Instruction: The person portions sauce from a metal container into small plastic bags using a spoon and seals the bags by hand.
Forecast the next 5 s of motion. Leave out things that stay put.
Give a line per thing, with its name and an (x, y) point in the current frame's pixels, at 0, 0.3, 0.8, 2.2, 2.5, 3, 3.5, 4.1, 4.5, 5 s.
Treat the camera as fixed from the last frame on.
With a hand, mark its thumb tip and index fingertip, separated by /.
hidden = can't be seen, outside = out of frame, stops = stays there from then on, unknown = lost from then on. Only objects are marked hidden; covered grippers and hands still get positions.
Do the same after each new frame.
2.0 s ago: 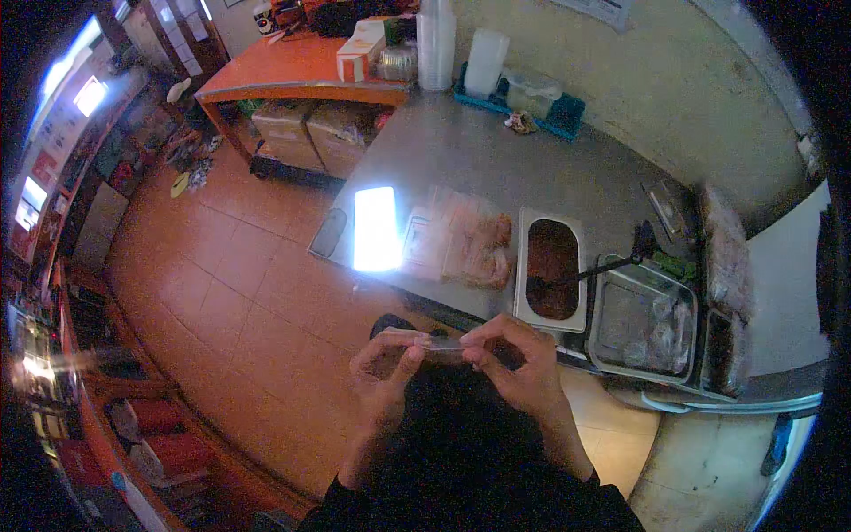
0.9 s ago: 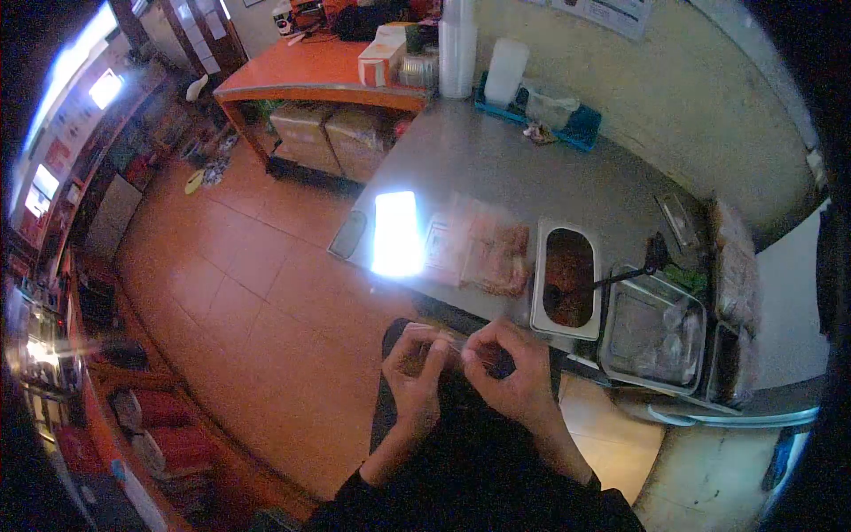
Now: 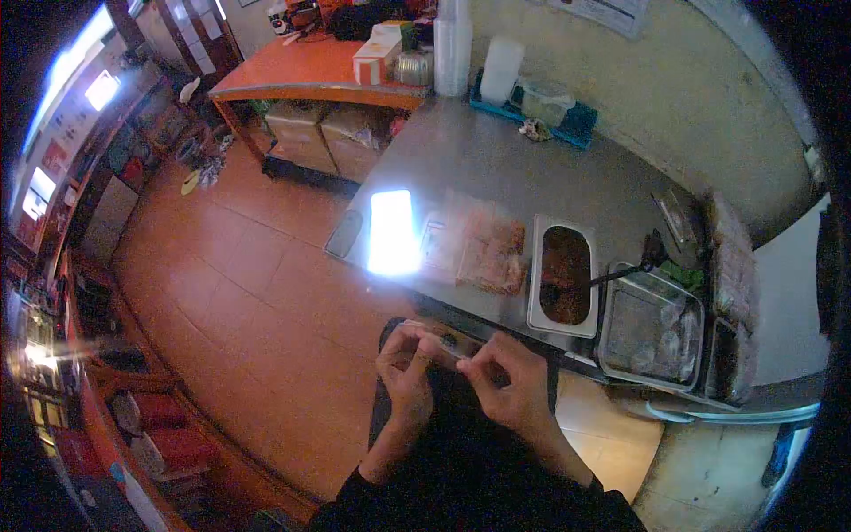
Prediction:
small clear plastic sauce bag: (447, 354) (465, 353) (507, 293) (507, 280) stops
small clear plastic sauce bag: hidden hidden hidden (548, 372) (506, 354) (480, 347) (487, 347) (479, 342) (481, 331) (486, 333)
black long-handled spoon: (604, 278) (604, 278) (604, 278) (604, 278) (604, 278) (601, 284) (597, 298) (590, 331) (591, 300) (607, 288)
left hand: (426, 338)/(427, 342) (472, 360)/(475, 354) (516, 301)/(509, 286) (554, 401)/(555, 341) (525, 373)/(516, 327) (496, 358)/(487, 325) (492, 349)/(466, 306) (465, 339)/(466, 318) (478, 330)/(470, 306) (481, 326)/(477, 306)
right hand: (464, 363)/(481, 366) (491, 358)/(502, 358) (609, 333)/(604, 334) (561, 362)/(568, 346) (613, 308)/(617, 299) (602, 274)/(593, 278) (589, 298)/(591, 285) (587, 340)/(582, 320) (586, 302)/(583, 287) (605, 299)/(597, 298)

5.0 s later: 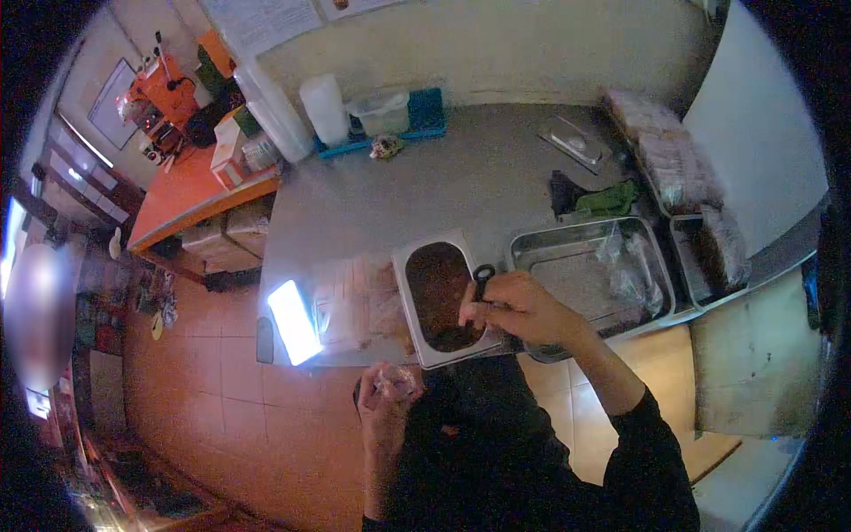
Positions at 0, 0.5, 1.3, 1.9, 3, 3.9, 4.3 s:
small clear plastic sauce bag: (396, 384) (404, 390) (399, 382) (406, 386) (413, 387) (398, 375) (377, 352)
black long-handled spoon: (476, 301) (485, 329) (517, 295) (503, 291) (478, 299) (509, 293) (514, 288)
left hand: (384, 384)/(379, 362) (393, 400)/(388, 369) (387, 386)/(392, 366) (393, 391)/(399, 372) (405, 394)/(405, 369) (399, 383)/(398, 362) (375, 347)/(376, 330)
right hand: (471, 320)/(471, 315) (491, 339)/(483, 330) (526, 305)/(518, 304) (496, 297)/(491, 305) (470, 300)/(473, 314) (538, 261)/(519, 280) (548, 260)/(528, 278)

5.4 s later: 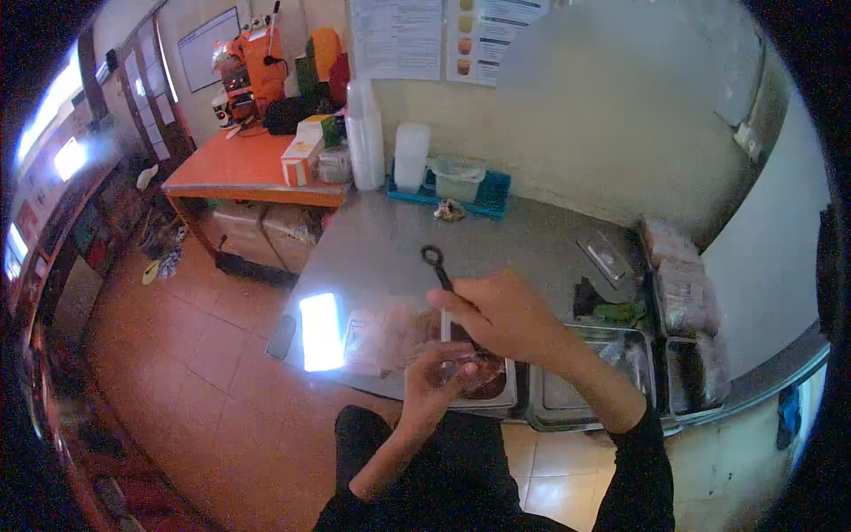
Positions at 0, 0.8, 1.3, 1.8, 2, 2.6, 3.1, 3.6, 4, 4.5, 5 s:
small clear plastic sauce bag: (464, 370) (457, 371) (453, 368) (456, 361) (448, 358) (450, 355) (451, 354) (455, 356) (444, 359) (441, 370) (446, 390)
black long-handled spoon: (455, 301) (454, 314) (480, 334) (562, 293) (570, 302) (504, 326) (488, 312) stops
left hand: (472, 367)/(468, 351) (464, 370)/(458, 346) (463, 369)/(457, 344) (456, 365)/(449, 341) (445, 361)/(440, 339) (429, 350)/(436, 337) (434, 346)/(441, 336) (437, 351)/(443, 337) (429, 352)/(437, 340) (421, 362)/(432, 352) (430, 384)/(428, 375)
right hand: (435, 305)/(462, 309) (417, 332)/(452, 330) (443, 350)/(461, 343) (585, 257)/(559, 287) (601, 269)/(576, 292) (494, 365)/(491, 345) (505, 364)/(500, 355) (492, 374)/(488, 360) (490, 413)/(493, 392) (507, 404)/(514, 394) (465, 393)/(457, 383)

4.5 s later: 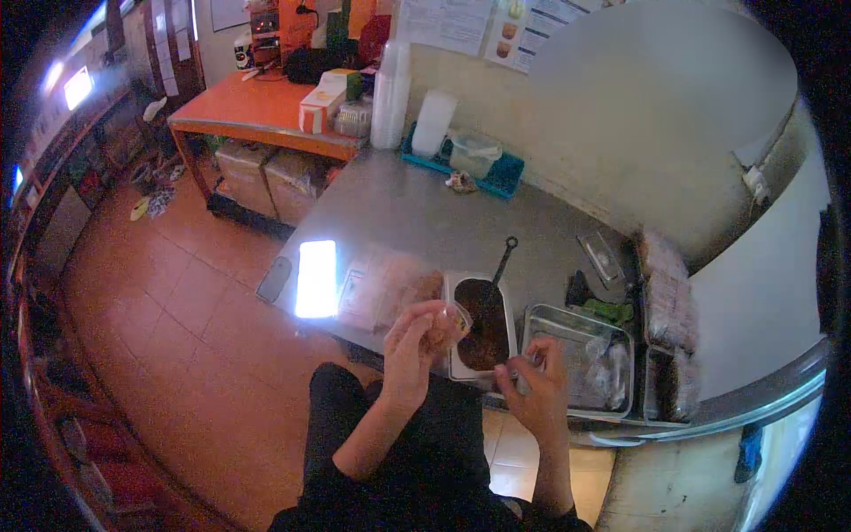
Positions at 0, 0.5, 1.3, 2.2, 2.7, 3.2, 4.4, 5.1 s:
small clear plastic sauce bag: (447, 327) (452, 347) (415, 366) (376, 387) (366, 392) (358, 396) (389, 392) (396, 394)
left hand: (429, 316)/(440, 308) (437, 339)/(436, 330) (401, 371)/(392, 363) (364, 400)/(370, 390) (344, 392)/(344, 392) (341, 380)/(341, 387) (395, 411)/(388, 397) (397, 403)/(397, 400)
right hand: (505, 372)/(513, 363) (469, 353)/(461, 343) (432, 367)/(426, 366) (384, 383)/(380, 379) (383, 382)/(390, 374) (375, 389)/(373, 379) (388, 365)/(393, 367) (398, 360)/(403, 361)

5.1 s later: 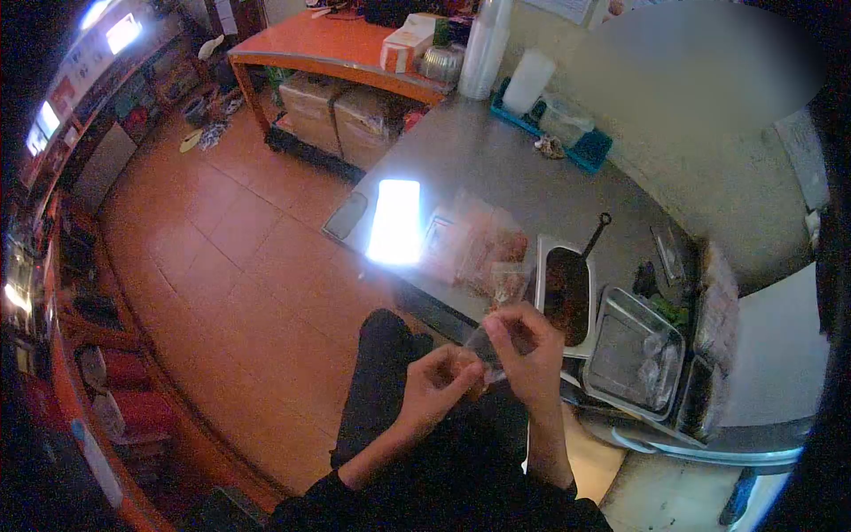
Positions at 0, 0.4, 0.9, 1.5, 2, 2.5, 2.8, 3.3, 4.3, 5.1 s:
small clear plastic sauce bag: (476, 358) (476, 357) (470, 354) (458, 361) (441, 315) (478, 287) stops
small clear plastic sauce bag: hidden hidden hidden hidden hidden hidden hidden (661, 349) (511, 371) (524, 367)
left hand: (479, 368)/(477, 364) (479, 378)/(474, 363) (472, 372)/(464, 350) (459, 351)/(458, 349) (437, 288)/(436, 290) (472, 273)/(469, 271) (474, 266)/(473, 265) (456, 287)/(448, 271) (523, 382)/(522, 351) (516, 366)/(519, 342)
right hand: (492, 322)/(495, 323) (495, 325)/(498, 327) (496, 336)/(498, 338) (461, 366)/(471, 364) (489, 388)/(495, 392) (516, 398)/(519, 398) (578, 391)/(579, 392) (648, 354)/(653, 346) (611, 328)/(613, 309) (590, 247)/(592, 250)

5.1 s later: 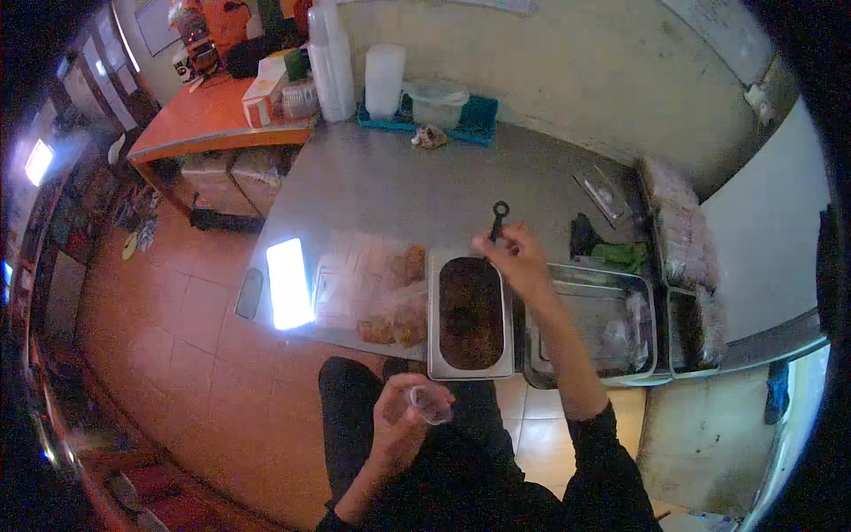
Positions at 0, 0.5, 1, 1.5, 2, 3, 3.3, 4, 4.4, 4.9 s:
small clear plastic sauce bag: (428, 404) (428, 396) (427, 394) (424, 394) (426, 394) (399, 361) (400, 331) (461, 326) (476, 326) (467, 334)
black long-handled spoon: (488, 250) (488, 328) (488, 320) (491, 327) (517, 331) (527, 317) (535, 304) (551, 291) (576, 281) (437, 268)
left hand: (413, 409)/(420, 377) (415, 402)/(422, 373) (414, 400)/(420, 370) (411, 398)/(417, 368) (414, 397)/(423, 370) (386, 367)/(388, 343) (395, 323)/(396, 306) (455, 313)/(459, 291) (473, 319)/(473, 295) (465, 330)/(458, 304)
right hand: (479, 242)/(488, 240) (492, 341)/(482, 317) (483, 329)/(484, 316) (493, 342)/(481, 318) (505, 346)/(502, 356) (564, 296)/(547, 307) (579, 286)/(559, 297) (607, 269)/(585, 280) (617, 247)/(593, 268) (422, 296)/(453, 276)

